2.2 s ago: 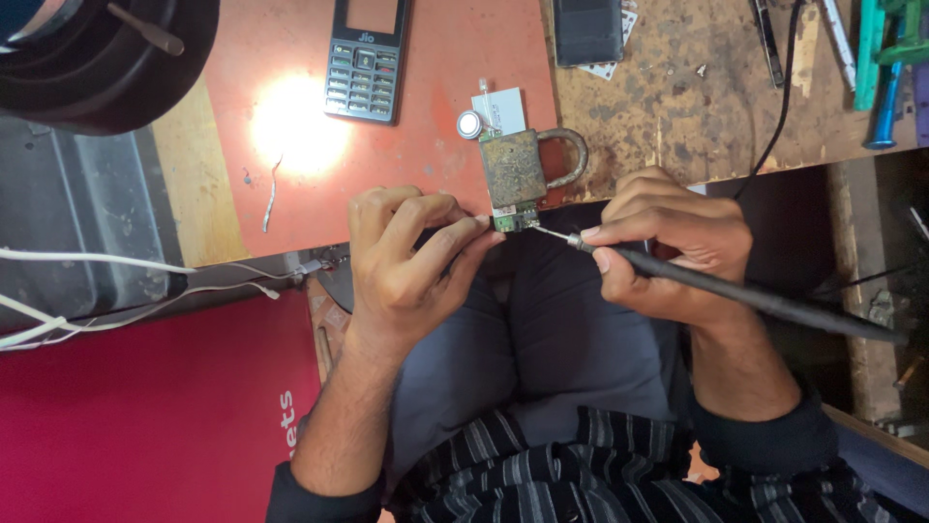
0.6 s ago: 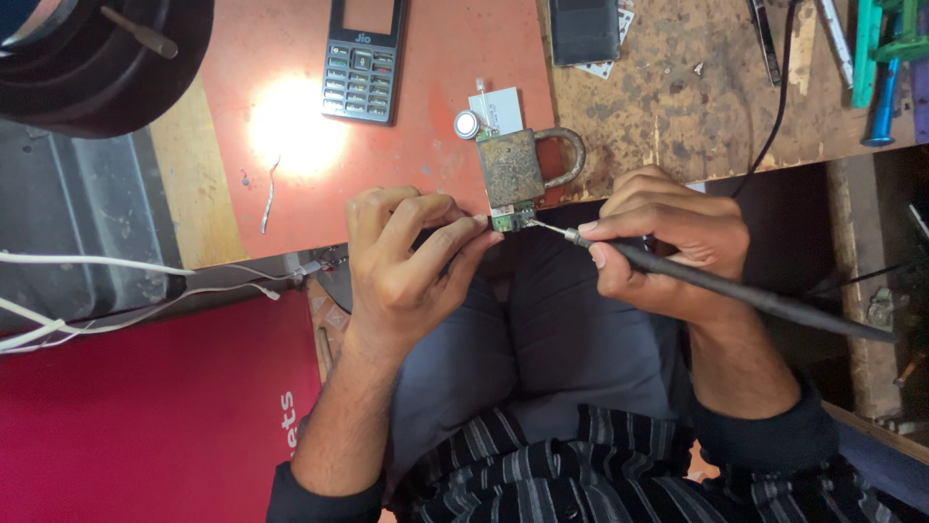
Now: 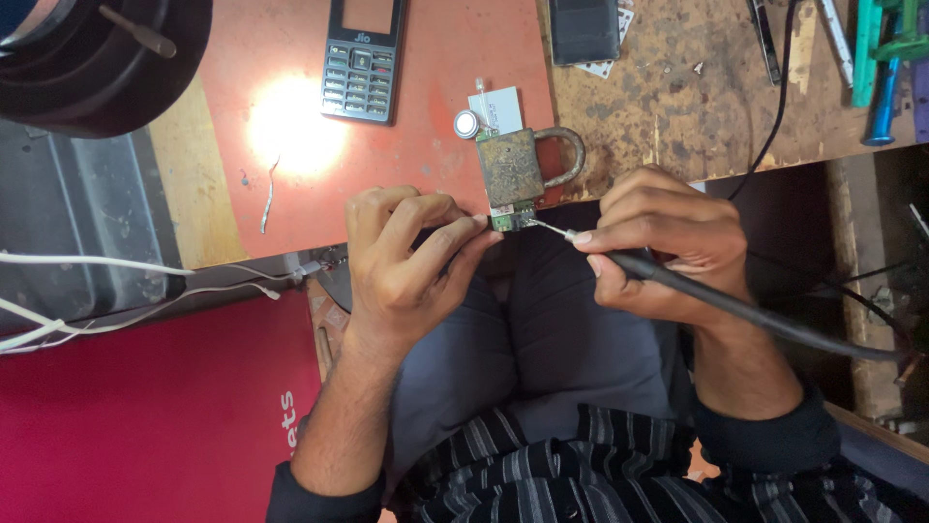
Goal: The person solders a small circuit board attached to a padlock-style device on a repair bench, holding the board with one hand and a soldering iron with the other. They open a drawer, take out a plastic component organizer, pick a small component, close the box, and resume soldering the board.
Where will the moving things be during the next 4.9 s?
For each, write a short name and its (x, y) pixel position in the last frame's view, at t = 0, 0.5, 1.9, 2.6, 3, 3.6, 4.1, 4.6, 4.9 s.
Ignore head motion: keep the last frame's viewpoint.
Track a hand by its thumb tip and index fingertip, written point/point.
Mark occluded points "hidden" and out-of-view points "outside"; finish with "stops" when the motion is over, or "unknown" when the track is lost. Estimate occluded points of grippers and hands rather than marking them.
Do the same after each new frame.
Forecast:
black soldering iron: (682, 283) (682, 282) (689, 266) (689, 262) (692, 261) (690, 261) (695, 262) (698, 264) (703, 262)
right hand: (590, 255)/(583, 239) (593, 254)/(586, 239) (598, 241)/(595, 229) (596, 240)/(592, 228) (597, 235)/(591, 223) (593, 234)/(589, 222) (596, 233)/(592, 221) (601, 232)/(597, 223) (605, 230)/(604, 221)

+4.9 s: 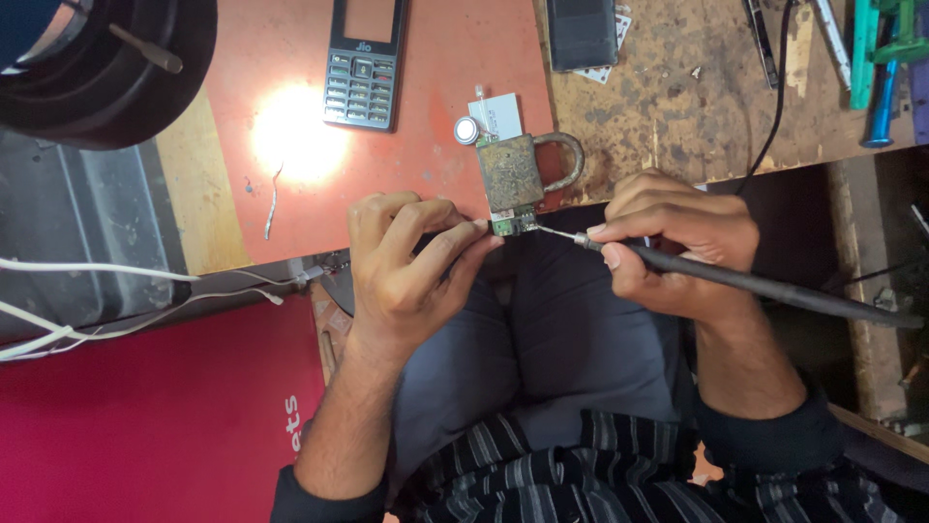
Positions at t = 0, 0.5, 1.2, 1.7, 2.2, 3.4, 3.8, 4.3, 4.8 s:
black soldering iron: (701, 270) (688, 273) (694, 272) (695, 274) (688, 274) (693, 271) (688, 273) (677, 279) (678, 282)
right hand: (603, 239)/(602, 230) (591, 243)/(588, 229) (597, 238)/(591, 230) (598, 240)/(595, 229) (594, 243)/(588, 232) (596, 240)/(592, 229) (590, 242)/(584, 228) (585, 251)/(578, 235) (586, 254)/(579, 237)

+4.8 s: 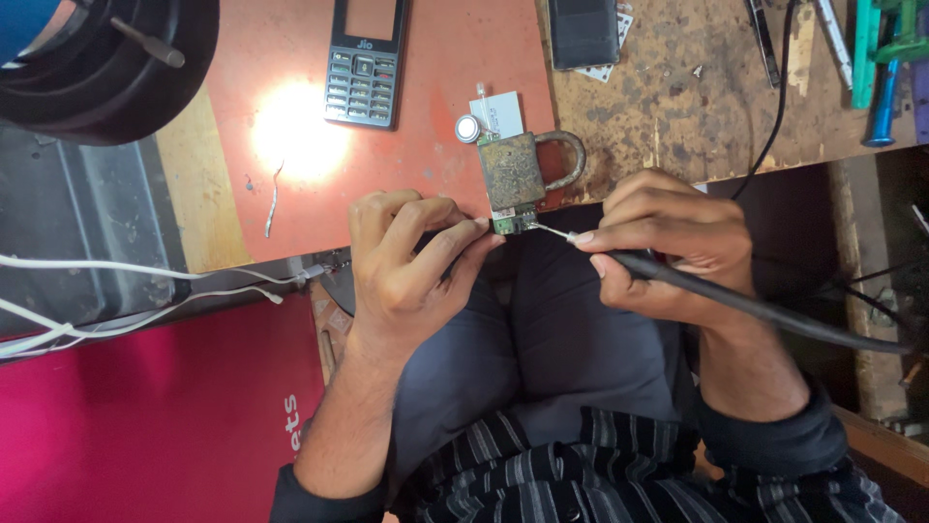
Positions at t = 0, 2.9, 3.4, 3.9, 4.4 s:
wooden drawer with purple front: hidden (438, 290) (412, 305) (438, 374) (419, 384)
left hand: (496, 236)/(476, 225) (420, 316)/(407, 278) (422, 320)/(412, 319) (457, 443)/(444, 448) (447, 501)/(440, 482)

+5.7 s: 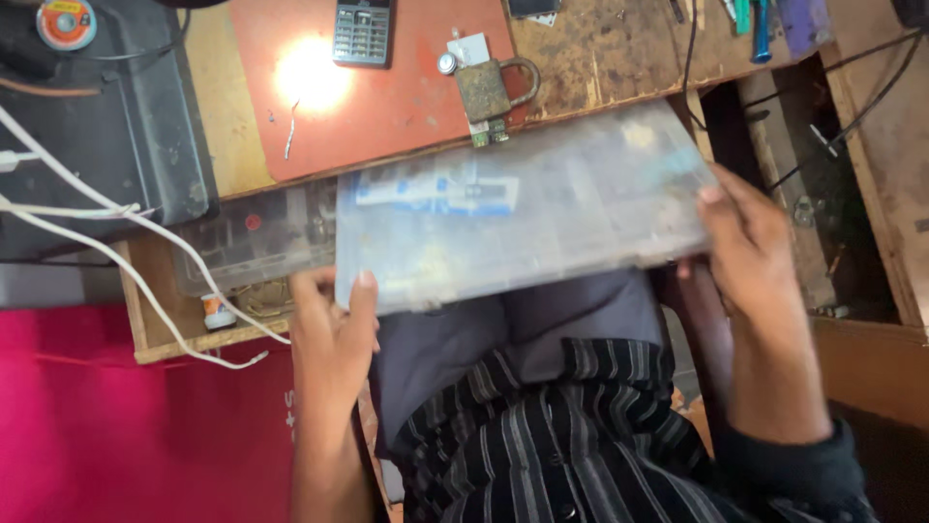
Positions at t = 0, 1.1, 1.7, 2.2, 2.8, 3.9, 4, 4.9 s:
clear plastic component organizer box: (520, 206) (530, 167) (533, 201) (548, 333) (553, 329) (522, 337) (523, 335) (538, 375)
left hand: (367, 276)/(347, 278) (369, 205)/(384, 196) (361, 269)/(364, 234) (479, 510)/(390, 443) (474, 510)/(492, 483) unknown
right hand: (706, 192)/(682, 168) (715, 123)/(683, 111) (726, 195)/(712, 163) (684, 451)/(735, 368) (721, 482)/(729, 420) (713, 372)/(685, 354) (720, 376)/(690, 353) (568, 470)/(577, 450)

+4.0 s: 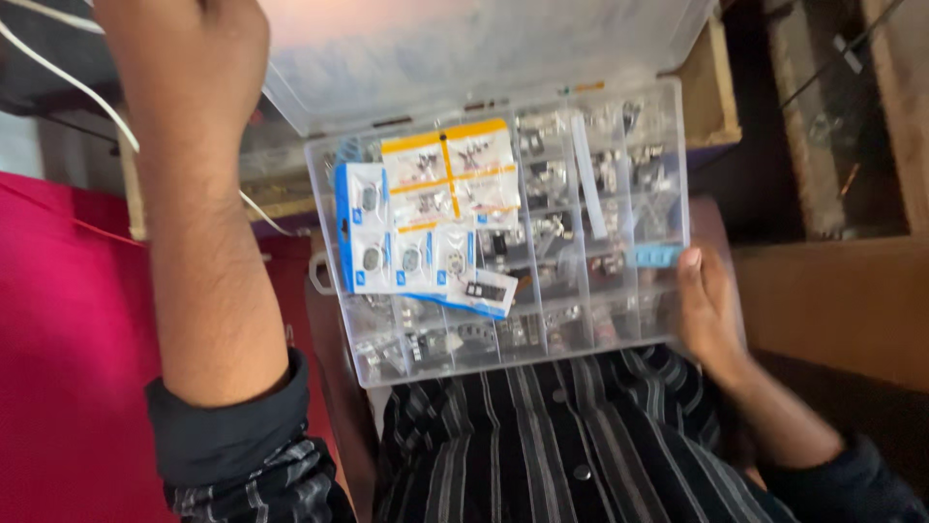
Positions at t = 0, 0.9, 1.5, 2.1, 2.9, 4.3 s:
clear strip of small components: hidden (511, 327) (543, 339) (560, 333) (521, 331) (517, 337)
right hand: (689, 251)/(665, 245) (528, 340)/(540, 324) (548, 373)/(551, 329) (564, 352)/(568, 336) (521, 348)/(538, 322) (535, 368)/(524, 339)

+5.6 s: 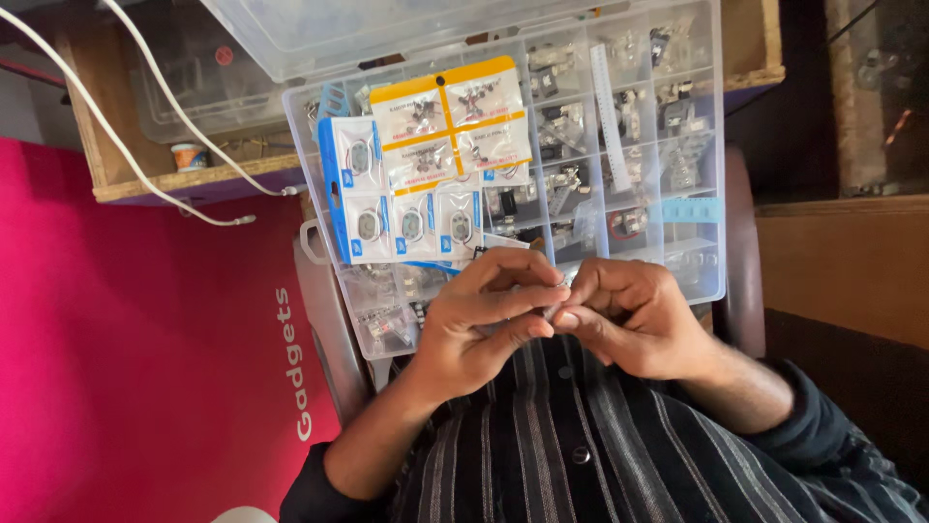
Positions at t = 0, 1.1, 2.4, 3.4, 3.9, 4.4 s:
clear plastic component organizer box: (511, 182) (511, 182) (511, 182) (505, 164) (504, 157) (510, 148)
tiny metal component: hidden hidden (619, 248) outside hidden hidden
left hand: (549, 331)/(558, 295) (535, 272)/(555, 233) (552, 312)/(559, 300) outside/(134, 107) (339, 246)/(278, 188) (371, 292)/(269, 200)
right hand: (570, 319)/(572, 318) (571, 305)/(577, 291) (703, 169)/(582, 190) outside unknown

